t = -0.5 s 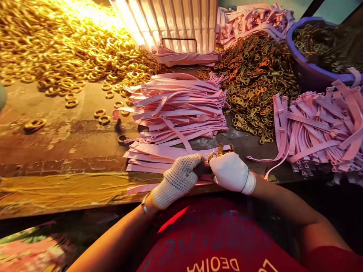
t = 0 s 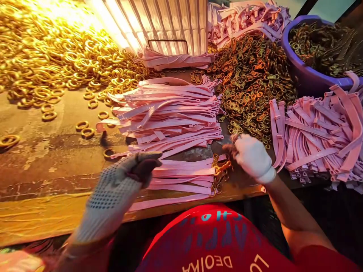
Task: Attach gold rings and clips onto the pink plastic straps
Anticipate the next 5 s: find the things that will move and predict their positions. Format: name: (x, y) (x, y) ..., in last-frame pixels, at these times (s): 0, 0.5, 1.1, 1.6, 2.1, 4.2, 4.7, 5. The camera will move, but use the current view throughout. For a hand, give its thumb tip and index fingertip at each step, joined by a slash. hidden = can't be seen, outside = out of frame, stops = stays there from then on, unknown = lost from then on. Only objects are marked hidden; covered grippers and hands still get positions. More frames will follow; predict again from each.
pink plastic strap: (184, 169) (173, 173) hidden hidden hidden hidden hidden hidden
gold clip: hidden hidden (204, 167) (205, 183) (223, 167) (225, 162) (210, 167) (210, 167)
pink plastic strap: hidden hidden hidden hidden hidden (175, 162) (190, 163) (190, 163)
gold ring: hidden hidden hidden hidden hidden hidden (158, 170) (166, 181)
left hand: (157, 160)/(161, 157) (194, 166)/(197, 156) (203, 171)/(198, 150) (201, 162)/(202, 152) unknown

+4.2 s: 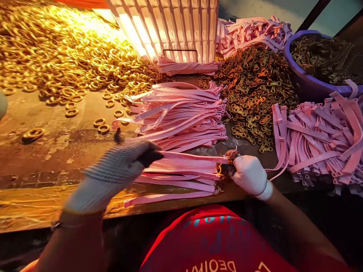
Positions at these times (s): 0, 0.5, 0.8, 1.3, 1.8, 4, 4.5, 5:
gold clip: (230, 157) (216, 161) (216, 161) hidden hidden hidden hidden hidden
pink plastic strap: (184, 156) (197, 158) (197, 158) hidden hidden hidden hidden hidden
gold ring: hidden (168, 163) (175, 174) (187, 163) (203, 157) hidden hidden hidden
left hand: (163, 154)/(159, 156) (163, 145)/(186, 147) (160, 145)/(193, 146) (177, 144)/(196, 158) (195, 158)/(205, 153) (188, 168)/(195, 165) (189, 164)/(194, 164) (192, 172)/(192, 168)
right hand: (232, 167)/(232, 166) (242, 139)/(240, 135) (242, 136)/(239, 133) (194, 174)/(176, 160) (204, 158)/(197, 140) unknown

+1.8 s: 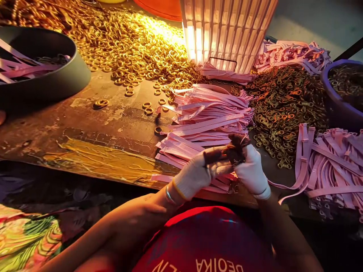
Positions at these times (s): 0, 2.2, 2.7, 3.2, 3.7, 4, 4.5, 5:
pink plastic strap: hidden hidden hidden hidden hidden (214, 114) (220, 140) (205, 154)
left hand: (225, 152)/(233, 151) (206, 163)/(212, 162) (208, 160)/(210, 162) (211, 167)/(210, 164) (216, 137)/(222, 134) (242, 120)/(240, 116) (236, 145)/(234, 149) (233, 164)/(233, 168)

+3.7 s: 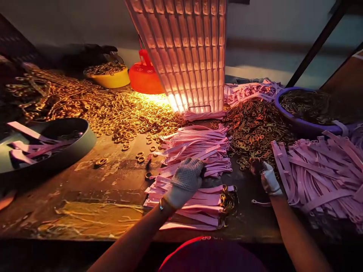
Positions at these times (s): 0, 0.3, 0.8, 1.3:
pink plastic strap: hidden (195, 150) (198, 174) (190, 189)
left hand: (199, 170)/(205, 166) (221, 149)/(218, 146) (210, 175)/(211, 179) (214, 194)/(216, 198)
right hand: (254, 161)/(251, 166) (241, 170)/(238, 166) (219, 180)/(213, 175) (225, 194)/(220, 187)

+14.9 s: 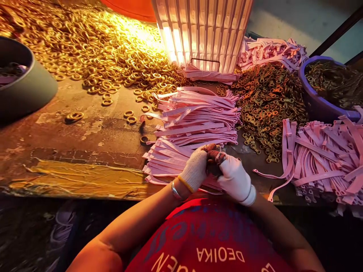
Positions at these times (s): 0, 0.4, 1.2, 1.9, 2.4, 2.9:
handful of gold rings: (210, 160) (208, 163) hidden hidden (200, 168) hidden
gold clip: (217, 159) (228, 163) hidden hidden (225, 153) (218, 160)
left hand: (215, 153)/(215, 148) (213, 154)/(220, 156) (219, 162)/(225, 155) unknown
right hand: (216, 168)/(207, 154) (223, 156)/(225, 152) unknown

